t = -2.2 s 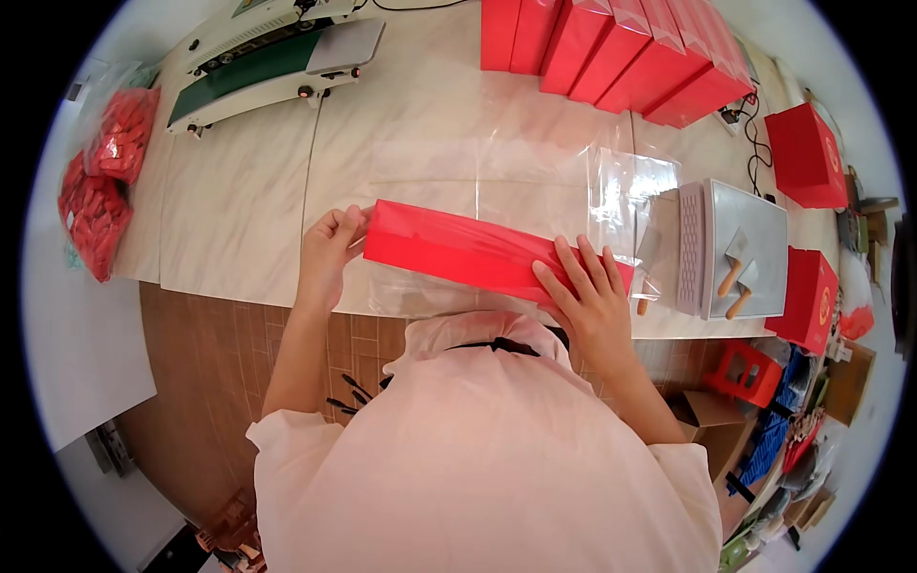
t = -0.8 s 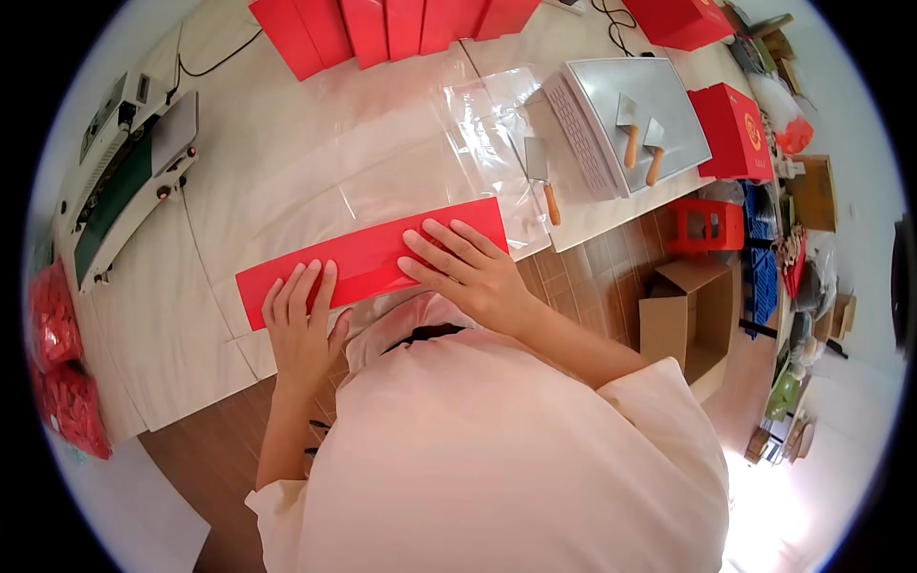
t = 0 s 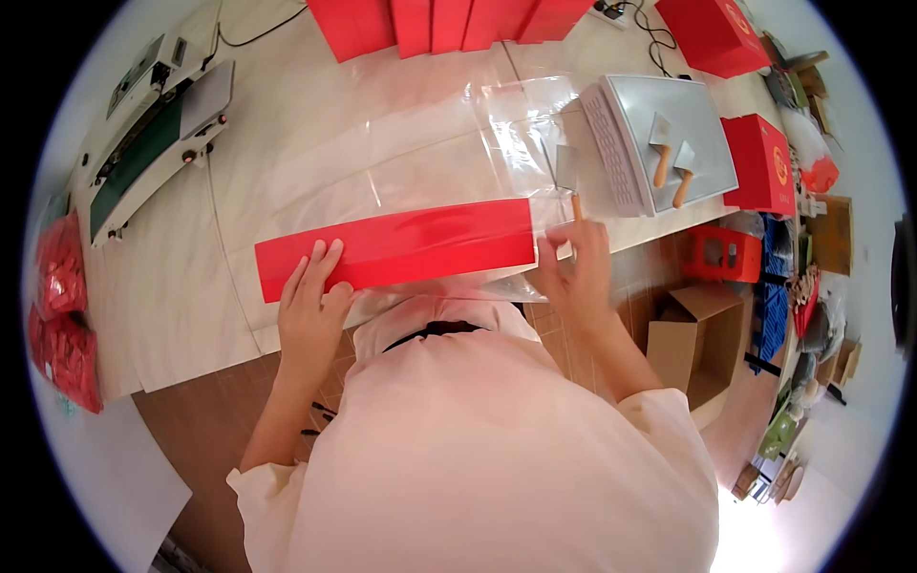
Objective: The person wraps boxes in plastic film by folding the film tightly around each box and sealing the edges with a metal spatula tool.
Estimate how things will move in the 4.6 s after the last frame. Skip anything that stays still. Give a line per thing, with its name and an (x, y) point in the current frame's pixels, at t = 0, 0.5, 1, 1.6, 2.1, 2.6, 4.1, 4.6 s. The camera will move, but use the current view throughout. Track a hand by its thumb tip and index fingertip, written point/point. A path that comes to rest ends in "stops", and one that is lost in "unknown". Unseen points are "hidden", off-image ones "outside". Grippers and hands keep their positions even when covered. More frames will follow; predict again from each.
long red box wrapped in clear film: (398, 248) (380, 255) (385, 226) (411, 228) (403, 233) (400, 236) (372, 235) (351, 245)
left hand: (346, 290)/(333, 298) (338, 304)/(316, 320) (343, 289)/(323, 307) (358, 285)/(331, 301) (349, 287)/(331, 306) (350, 289)/(328, 303) (350, 278)/(335, 270) (287, 295)/(275, 295)
right hand: (533, 260)/(545, 247) (414, 280)/(362, 243) (449, 230)/(436, 200) (527, 171)/(521, 183) (527, 179)/(528, 195) (583, 191)/(576, 200) (379, 262)/(376, 252) (375, 253)/(373, 244)

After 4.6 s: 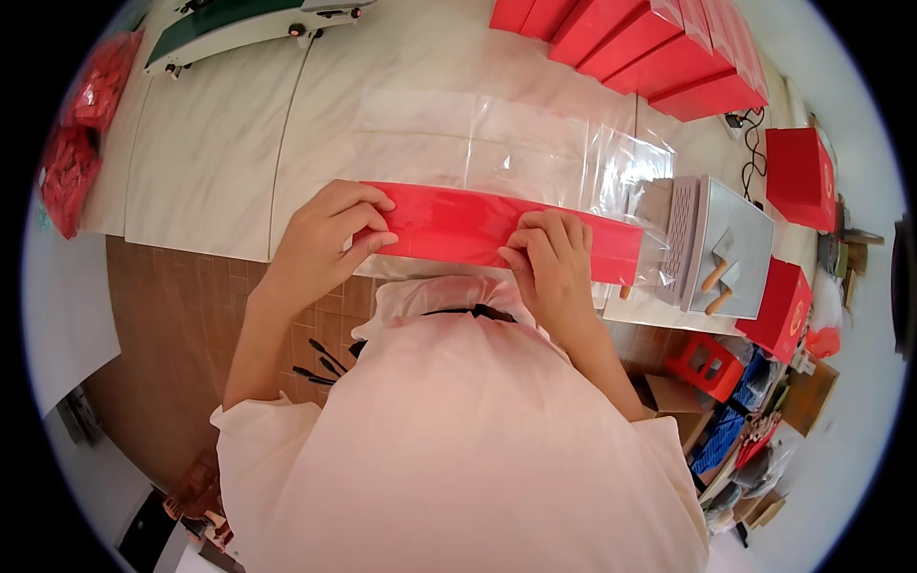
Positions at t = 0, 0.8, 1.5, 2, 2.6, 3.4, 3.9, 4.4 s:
right hand: (504, 249)/(514, 242) (594, 258)/(607, 259) (593, 252)/(605, 255) (592, 249)/(604, 255) (595, 235)/(602, 234) (443, 251)/(445, 226) (449, 229)/(460, 227) (448, 219)/(460, 215)

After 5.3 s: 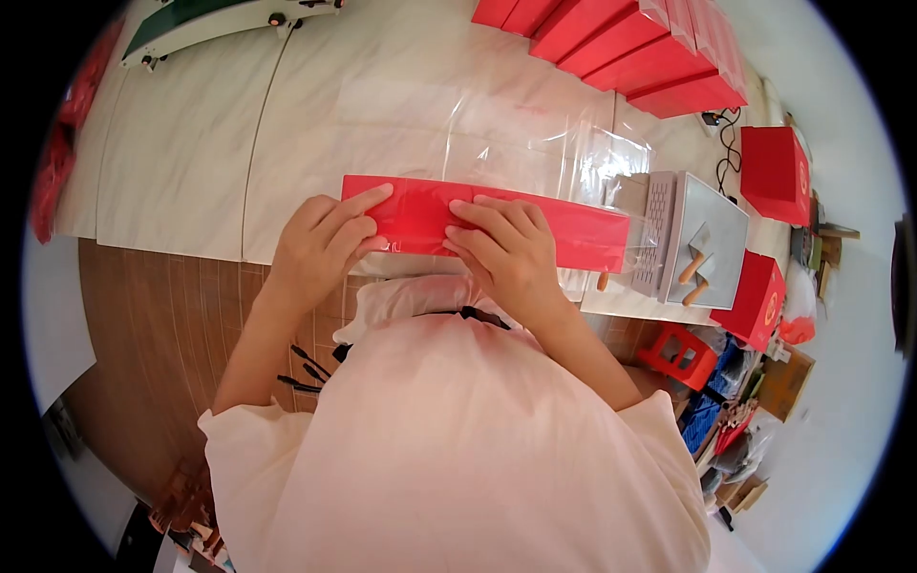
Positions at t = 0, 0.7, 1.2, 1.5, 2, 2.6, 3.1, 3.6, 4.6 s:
metal spatula with wooden handle: (696, 251) (696, 251) (696, 251) (696, 251) (696, 251) (696, 251) (696, 251) (709, 238) (488, 201)
left hand: (380, 237)/(363, 231) (378, 236)/(368, 229) (377, 223)/(362, 224) (376, 224)/(362, 224) (377, 225)/(362, 226) (378, 220)/(364, 219) (371, 216)/(357, 220) (372, 212)/(358, 210) (376, 213)/(362, 215)
right hand: (455, 248)/(459, 230) (453, 246)/(463, 240) (453, 229)/(468, 229) (453, 228)/(467, 227) (452, 222)/(463, 221) (681, 205)/(684, 212) (671, 289)/(675, 290) (708, 241)/(709, 242) (542, 222)/(543, 206)

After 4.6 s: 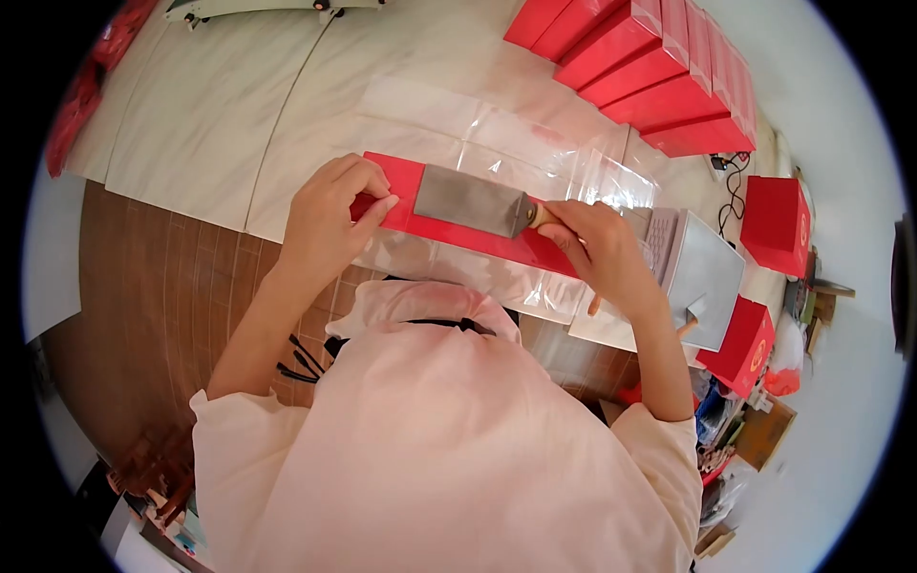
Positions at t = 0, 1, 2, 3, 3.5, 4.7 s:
long red box wrapped in clear film: (484, 219) (465, 212) (463, 216) (467, 213) (497, 228) (568, 243)
metal spatula with wooden handle: (494, 205) (454, 223) (513, 184) (486, 155) (692, 271) (713, 282)
left hand: (387, 200)/(373, 199) (355, 167)/(346, 161) (317, 178)/(306, 171) (324, 177)/(320, 202) (336, 182)/(337, 183) (498, 221)/(502, 197)
right hand: (544, 231)/(547, 217) (503, 238)/(506, 221) (557, 219)/(560, 204) (527, 176)/(533, 163) (694, 285)/(686, 288) (696, 293)/(708, 285)

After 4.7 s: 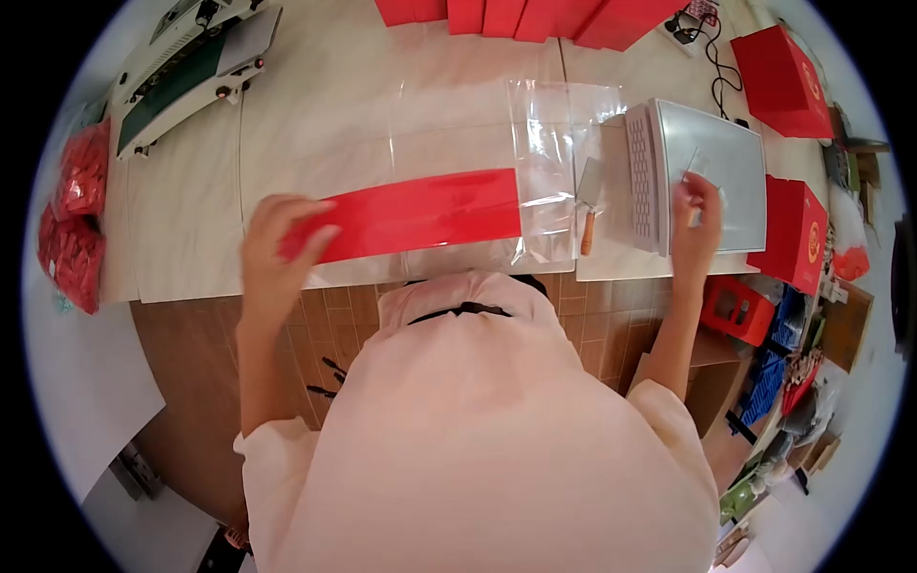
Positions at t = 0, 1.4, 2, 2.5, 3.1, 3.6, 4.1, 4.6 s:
long red box wrapped in clear film: (398, 215) (390, 219) (398, 216) (388, 220) (390, 217) (395, 217) (367, 223) (384, 218)
metal spatula with wooden handle: (710, 217) (710, 217) (710, 217) (710, 217) (710, 217) (710, 217) (723, 218) (343, 246)
left hand: (330, 227)/(322, 206) (426, 215)/(421, 206) (403, 243)/(396, 217) (405, 236)/(402, 227) (408, 219)/(402, 210) (373, 211)/(369, 203) (217, 237)/(216, 229) (277, 226)/(276, 206)
right hand: (667, 191)/(682, 176) (498, 214)/(512, 205) (475, 245)/(490, 217) (478, 243)/(482, 230) (477, 217)/(496, 215) (714, 221)/(727, 235) (717, 225)/(710, 232) (375, 309)/(390, 304)

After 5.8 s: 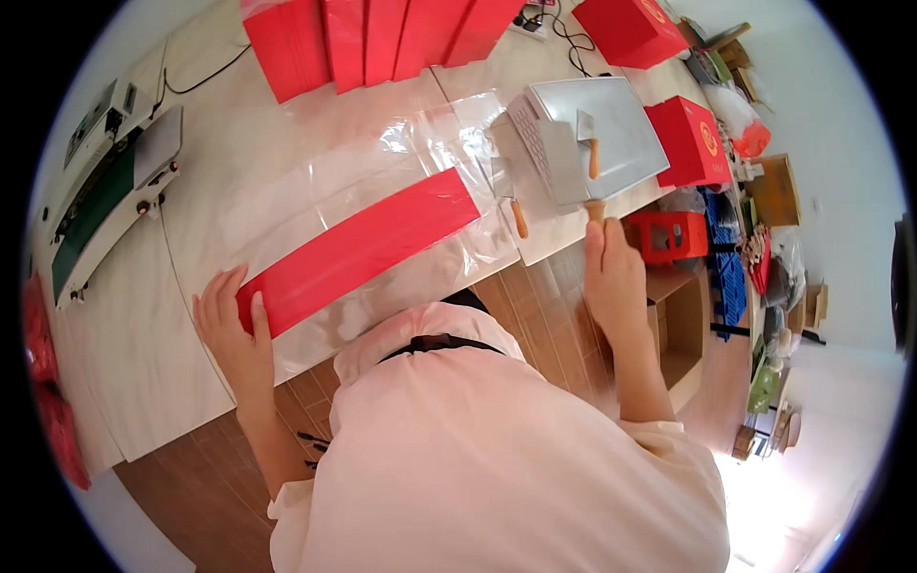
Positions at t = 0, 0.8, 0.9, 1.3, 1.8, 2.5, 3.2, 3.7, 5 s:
long red box wrapped in clear film: (361, 248) (375, 232) (376, 230) (368, 239) stops
metal spatula with wooden handle: (572, 172) (611, 167) (616, 156) stops
left hand: (253, 293)/(242, 266) (305, 269)/(301, 244) (329, 250)/(323, 224) (449, 225)/(442, 184) (452, 226)/(447, 189) (451, 225)/(444, 190) (454, 228)/(444, 197) (454, 229)/(446, 200) (439, 228)/(433, 198)
right hand: (586, 228)/(593, 242) (611, 181)/(613, 191) (620, 159)/(630, 160) (484, 219)/(485, 190) (481, 205)/(484, 201) (484, 206)/(493, 201) (465, 208)/(467, 207) stops

